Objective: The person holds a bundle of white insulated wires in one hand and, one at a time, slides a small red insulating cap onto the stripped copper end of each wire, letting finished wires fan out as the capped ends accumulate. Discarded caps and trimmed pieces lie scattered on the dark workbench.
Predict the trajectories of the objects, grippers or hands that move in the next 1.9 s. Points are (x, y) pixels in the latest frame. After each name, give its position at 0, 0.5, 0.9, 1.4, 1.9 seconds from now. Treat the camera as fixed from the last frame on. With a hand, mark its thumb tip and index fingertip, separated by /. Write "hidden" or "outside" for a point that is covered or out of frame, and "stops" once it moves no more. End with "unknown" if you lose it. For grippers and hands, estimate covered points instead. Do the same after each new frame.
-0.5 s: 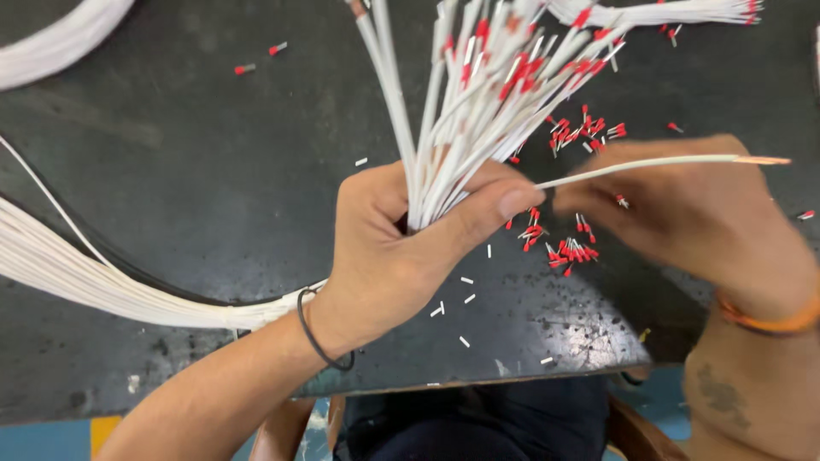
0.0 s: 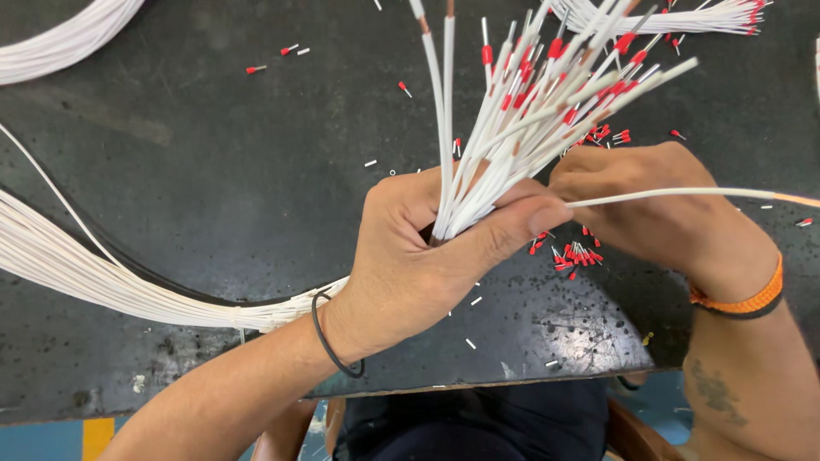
bundle of white wires: (459, 211) (455, 226) (449, 235) stops
small red insulating cap: hidden hidden (757, 154) (750, 190) (775, 231)
left hand: (540, 220)/(549, 205) (537, 239)/(547, 227) (533, 246)/(534, 238) (535, 257)/(535, 248) (533, 256)/(534, 245)
right hand: (563, 206)/(570, 201) (800, 118)/(792, 130) (793, 164)/(768, 175) (819, 183)/(755, 209) (818, 211)/(776, 217)

